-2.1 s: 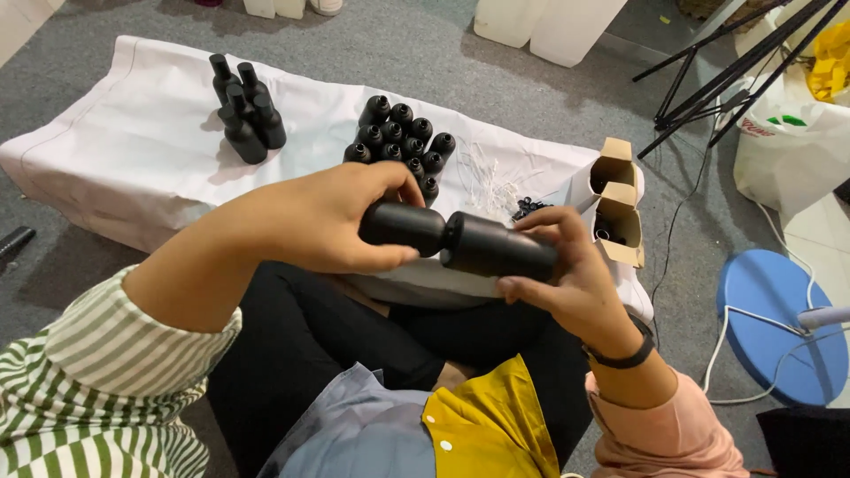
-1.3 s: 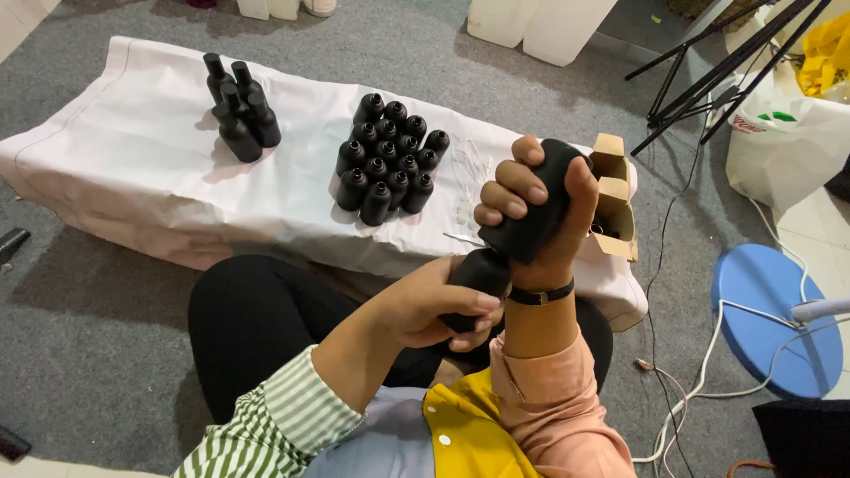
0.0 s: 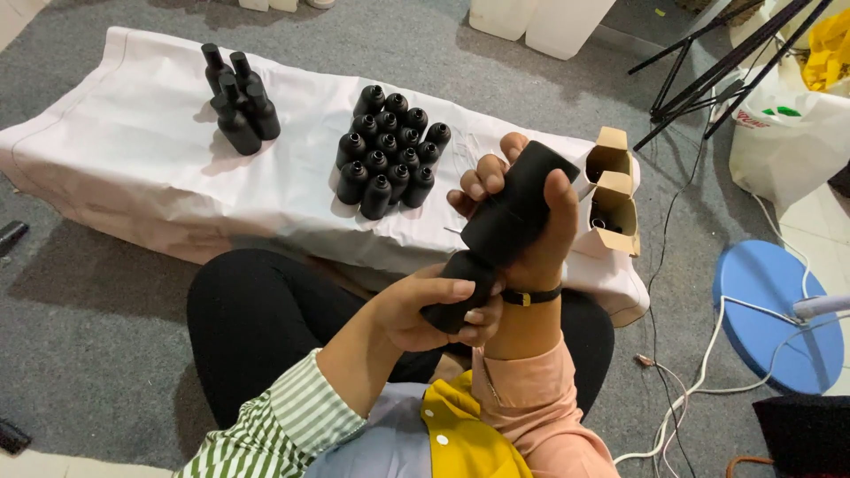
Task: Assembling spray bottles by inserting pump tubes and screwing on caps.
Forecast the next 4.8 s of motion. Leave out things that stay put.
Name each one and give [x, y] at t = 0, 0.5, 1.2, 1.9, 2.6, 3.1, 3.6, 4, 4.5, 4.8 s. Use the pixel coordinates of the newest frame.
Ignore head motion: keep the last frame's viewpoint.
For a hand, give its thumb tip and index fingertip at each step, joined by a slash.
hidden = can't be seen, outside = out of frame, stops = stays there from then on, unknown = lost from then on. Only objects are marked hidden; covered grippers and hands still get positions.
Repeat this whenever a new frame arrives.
matte black spray bottle: [460, 291] [457, 288] [452, 282] [442, 263] [427, 207] [415, 219] [412, 233] [418, 211] stops
black cylindrical pressing tool: [519, 203] [524, 208] [513, 212] [520, 197] [507, 255] [492, 267] [469, 279] [485, 263] [474, 280] [466, 281]
left hand: [470, 288]/[490, 292] [486, 296]/[479, 301] [482, 299]/[468, 299] [463, 286]/[457, 245] [437, 196]/[438, 180] [435, 215]/[437, 201] [431, 237]/[438, 218] [425, 233]/[430, 150] [444, 194]/[434, 183] [447, 197]/[432, 185]
right hand: [563, 176]/[513, 158] [519, 183]/[499, 164] [492, 186]/[482, 174] [546, 175]/[505, 155] [484, 282]/[524, 235] [498, 287]/[497, 253] [500, 262]/[455, 276] [490, 298]/[500, 256] [471, 318]/[499, 287] [483, 307]/[479, 288]

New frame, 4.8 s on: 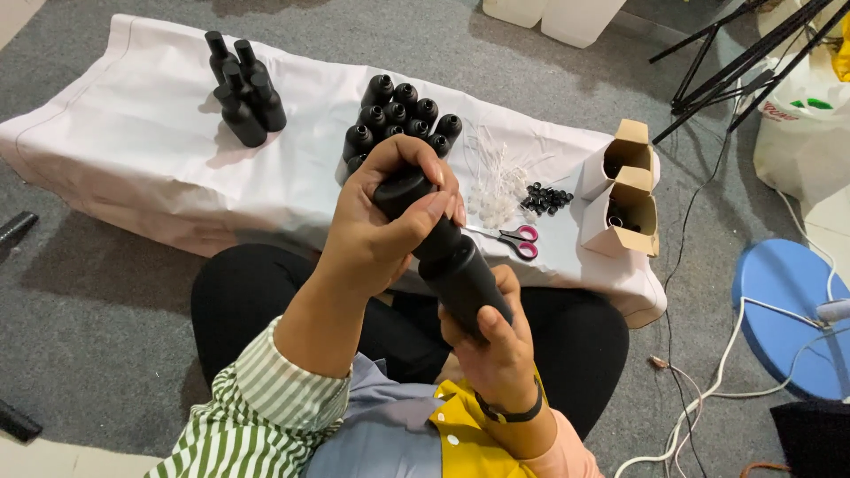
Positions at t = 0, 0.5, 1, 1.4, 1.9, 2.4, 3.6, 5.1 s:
matte black spray bottle: [416, 214] [403, 211] [341, 181] [354, 190] [413, 32] outside [383, 355] [451, 243]
black cylindrical pressing tool: [466, 288] [461, 277] [560, 179] [556, 165] stops
left hand: [447, 196]/[430, 184] [405, 189]/[408, 174] [315, 174]/[335, 169] [325, 186]/[357, 188] [391, 21]/[431, 40] outside [316, 9]/[303, 0] [455, 255]/[462, 243]
right hand: [486, 312]/[482, 290] [495, 268]/[434, 285] [553, 199]/[568, 159] [569, 166]/[556, 151] [566, 129]/[573, 82] unknown

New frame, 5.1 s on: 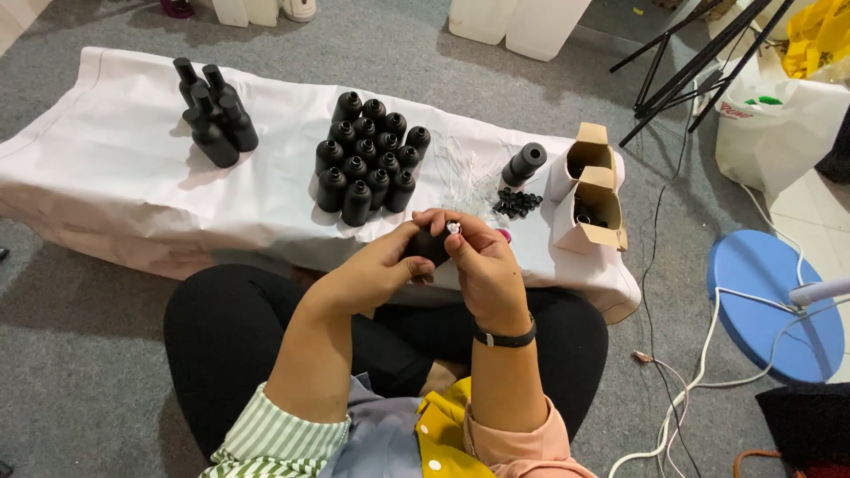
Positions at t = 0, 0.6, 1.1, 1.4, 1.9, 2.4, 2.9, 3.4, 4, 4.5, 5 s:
matte black spray bottle: [429, 244] [433, 207] [424, 238] [420, 240] [422, 243] [422, 242] [419, 241] [416, 234] [408, 228] [414, 246] [412, 247]
left hand: [433, 255]/[440, 244] [431, 212]/[426, 189] [421, 196]/[434, 201] [418, 196]/[429, 205] [426, 199]/[434, 206] [427, 200]/[431, 202] [429, 202]/[423, 202] [418, 207]/[426, 185] [416, 229]/[419, 199] [430, 275]/[425, 253] [426, 268]/[429, 250]
right hand: [452, 228]/[438, 226] [426, 235]/[436, 182] [414, 261]/[416, 221] [418, 255]/[408, 225] [417, 250]/[406, 221] [422, 245]/[409, 218] [409, 247]/[414, 211] [443, 230]/[428, 204] [430, 225]/[436, 202] [448, 225]/[437, 218] [448, 235]/[438, 212]

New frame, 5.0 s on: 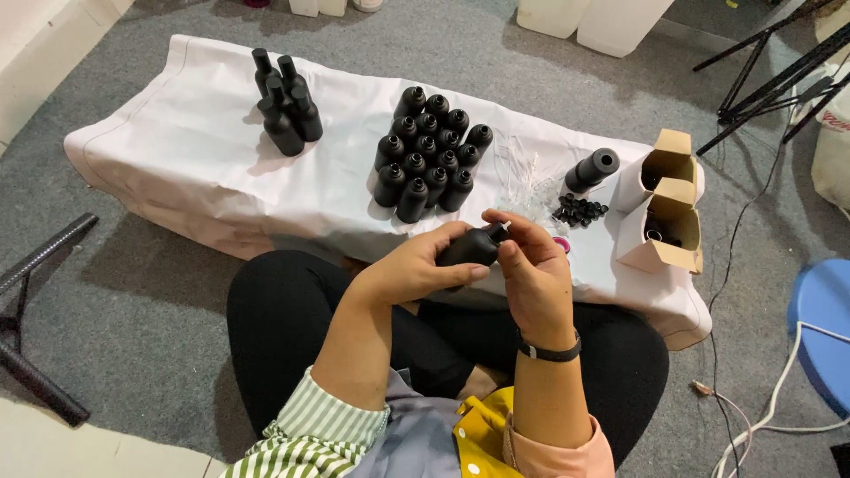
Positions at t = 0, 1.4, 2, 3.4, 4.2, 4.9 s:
matte black spray bottle: [469, 250] [485, 246] [487, 241] [470, 249] [449, 238] [460, 213]
left hand: [483, 273]/[486, 254] [489, 251]/[484, 228] [484, 246]/[485, 230] [474, 202]/[485, 215] [451, 188]/[470, 211] [444, 211]/[474, 186]
right hand: [508, 241]/[498, 216] [521, 226]/[501, 215] [528, 241]/[499, 200] [495, 226]/[453, 241] [487, 234]/[471, 232] [648, 241]/[651, 210]

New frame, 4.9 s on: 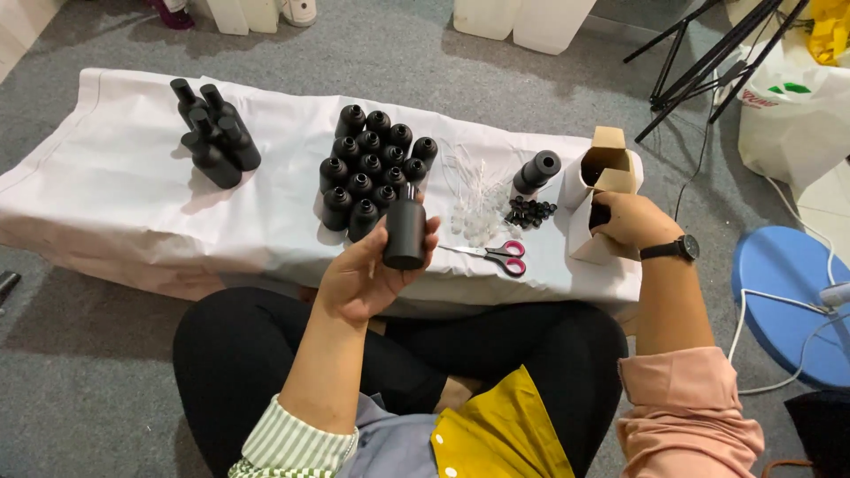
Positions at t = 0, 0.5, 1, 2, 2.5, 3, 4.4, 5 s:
matte black spray bottle: [405, 232] [405, 249] [402, 233] [400, 233] [394, 228] [380, 225] [391, 242] [435, 262]
small black bottle cap: hidden hidden hidden hidden [552, 227] [471, 235] [449, 244] [464, 211]
left hand: [388, 233]/[417, 203] [402, 254]/[413, 220] [394, 233]/[408, 214] [401, 244]/[390, 207] [384, 220]/[384, 200] [367, 213]/[369, 201] [393, 239]/[374, 220] [415, 228]/[450, 266]
right hand: [594, 234]/[594, 203] [594, 225]/[598, 202] [611, 220]/[612, 202] [612, 223]/[611, 211] [570, 216]/[547, 210] [471, 245]/[479, 212] [450, 252]/[459, 235] [479, 214]/[464, 191]

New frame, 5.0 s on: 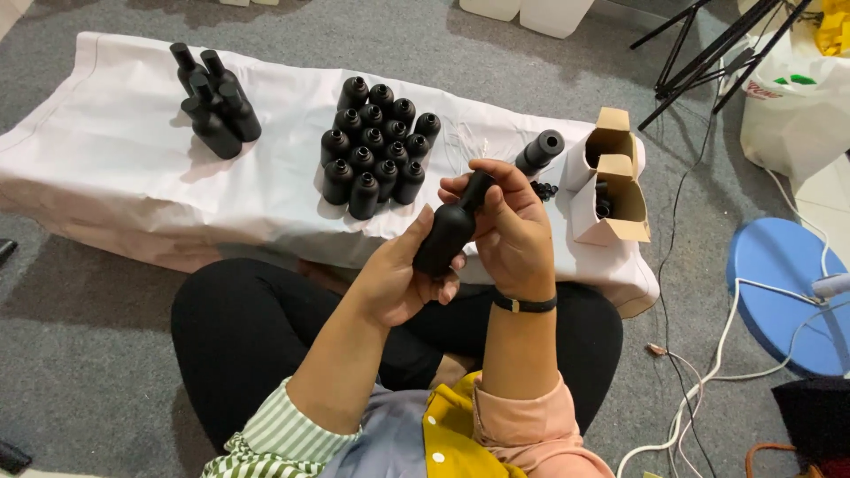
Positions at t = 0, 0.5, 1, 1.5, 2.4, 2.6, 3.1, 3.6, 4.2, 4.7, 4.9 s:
matte black spray bottle: [445, 239] [445, 241] [448, 222] [454, 219] [450, 233] [450, 237] [449, 230] [438, 235] [442, 213] [435, 212] [432, 215]
small black bottle cap: [477, 187] [471, 192] [469, 175] [469, 169] [446, 181] [446, 182] [433, 186] [432, 186] [434, 170] stops
left hand: [427, 204]/[460, 243] [430, 206]/[454, 244] [430, 207]/[438, 233] [444, 198]/[416, 179] [452, 175]/[460, 173] [450, 175]/[461, 172] [440, 172]/[462, 188] [439, 169]/[451, 203] [428, 150]/[447, 164] [433, 140]/[446, 170] [435, 142]/[444, 172]
right hand: [493, 190]/[478, 167] [484, 194]/[473, 171] [485, 195]/[470, 160] [479, 212]/[446, 200] [441, 235]/[449, 224] [449, 235]/[446, 228] [434, 238]/[454, 210] [437, 235]/[428, 216] [425, 217]/[444, 198] [429, 205]/[431, 200] [436, 208]/[427, 207]

